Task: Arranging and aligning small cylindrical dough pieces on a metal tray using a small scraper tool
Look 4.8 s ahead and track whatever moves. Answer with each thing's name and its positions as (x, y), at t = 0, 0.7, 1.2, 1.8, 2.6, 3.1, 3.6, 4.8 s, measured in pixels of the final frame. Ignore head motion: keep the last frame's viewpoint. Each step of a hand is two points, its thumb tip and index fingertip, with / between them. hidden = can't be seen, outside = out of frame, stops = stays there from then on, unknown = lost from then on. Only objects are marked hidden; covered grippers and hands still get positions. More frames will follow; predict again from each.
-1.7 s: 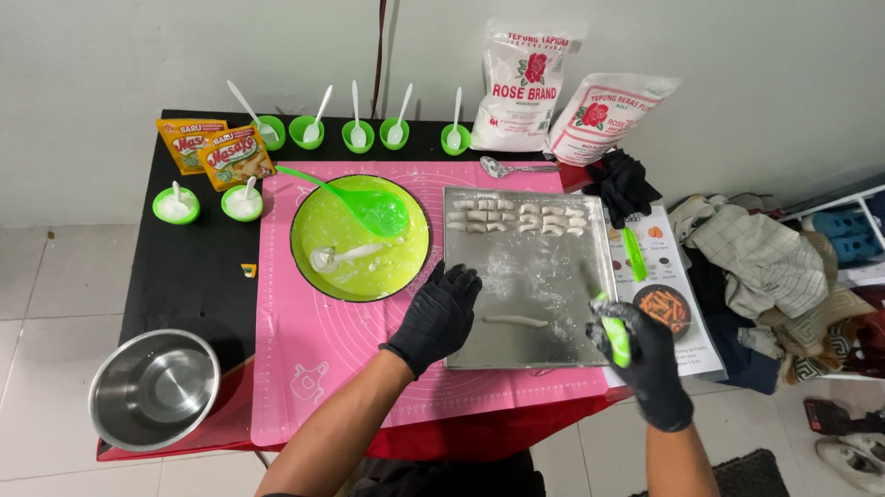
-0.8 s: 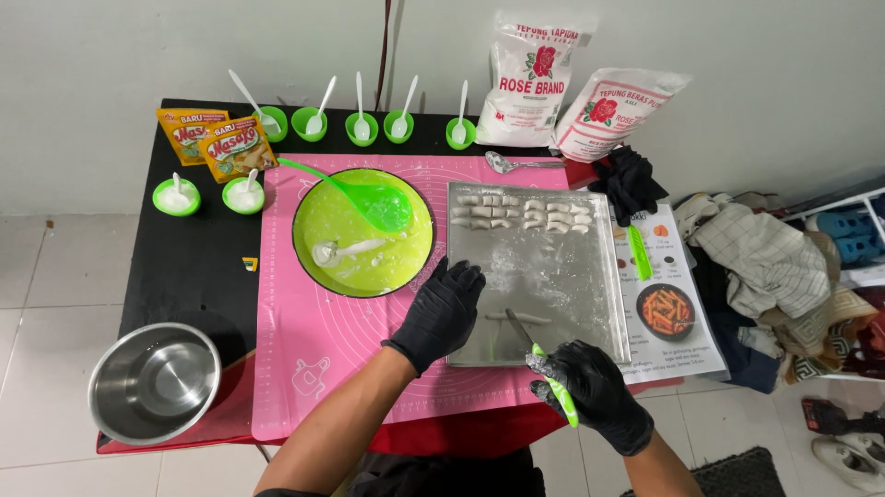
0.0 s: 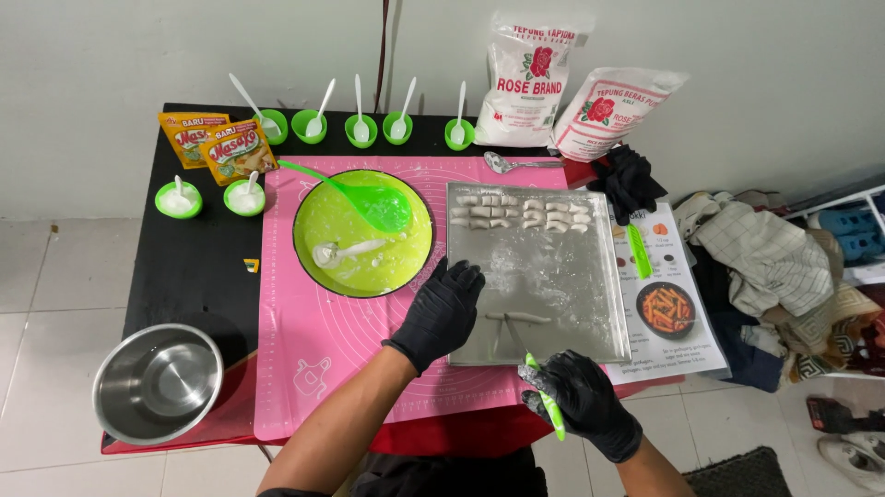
green-handled knife: (535, 370) (535, 375) (536, 376) (538, 375) (559, 371) stops
right hand: (526, 390)/(524, 365) (524, 394)/(527, 372) (529, 393)/(527, 373) (529, 393)/(528, 372) (558, 381)/(554, 362) (554, 384)/(559, 370) (558, 388)/(566, 372) (550, 393)/(563, 371)

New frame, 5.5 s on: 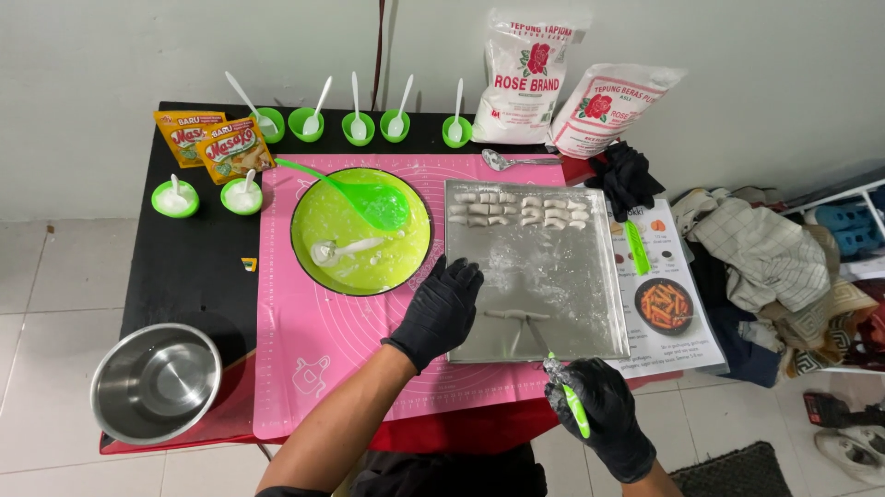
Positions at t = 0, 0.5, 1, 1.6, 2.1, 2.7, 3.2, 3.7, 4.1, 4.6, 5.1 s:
green-handled knife: (557, 370) (554, 372) (591, 324) (561, 309) stops
small cylindrical dough piece: (494, 312) (494, 312) (494, 312) (494, 312) (495, 312) (496, 311) (517, 291) (466, 227) (452, 227) stops
right hand: (553, 393)/(565, 370) (557, 401)/(567, 372) (590, 341)/(582, 318) (550, 328)/(544, 305) (506, 320)/(505, 308) (510, 326)/(505, 312) (526, 306)/(527, 292) (470, 234)/(473, 220) (457, 231)/(461, 221) (474, 221)/(477, 208) (524, 329)/(516, 294)

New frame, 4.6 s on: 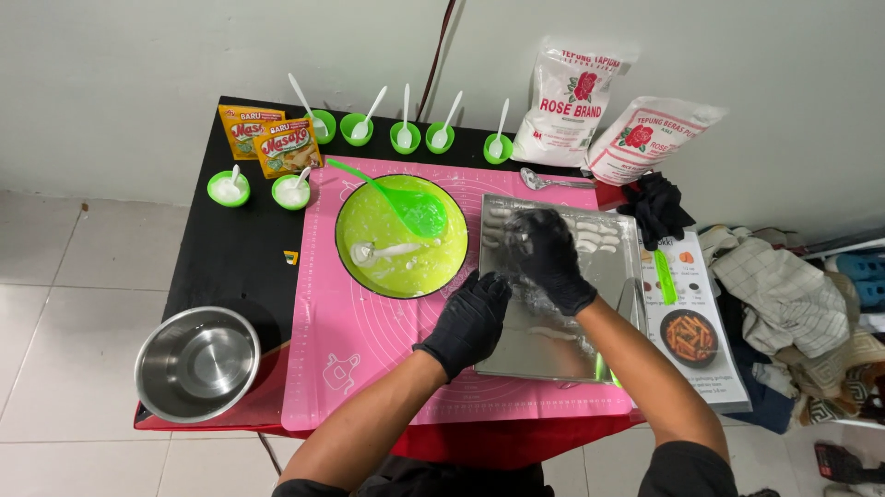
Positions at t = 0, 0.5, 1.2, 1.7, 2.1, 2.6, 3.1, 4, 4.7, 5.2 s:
small cylindrical dough piece: (541, 330) (541, 330) (536, 332) (539, 330) (539, 335) (541, 268) (508, 246) stops
right hand: (508, 236)/(513, 223) (548, 347)/(543, 311) (543, 341)/(540, 323) (545, 342)/(548, 330) (545, 348)/(548, 330) (542, 280)/(548, 262) (511, 247)/(519, 243) (554, 330)/(553, 313) (558, 349)/(559, 331) (557, 353)/(559, 330)

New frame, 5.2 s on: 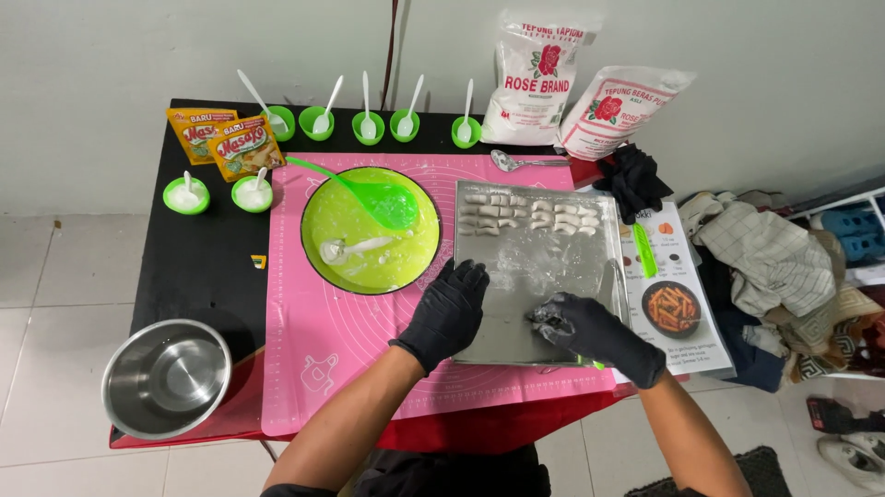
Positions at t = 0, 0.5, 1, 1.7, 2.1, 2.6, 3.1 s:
small cylindrical dough piece: (536, 319) (532, 241) (508, 231) stops
right hand: (540, 336)/(542, 313) (535, 255)/(535, 238) (509, 232)/(516, 228) (517, 324)/(513, 308) (523, 323)/(524, 319) (525, 306)/(526, 292) (547, 257)/(545, 237)

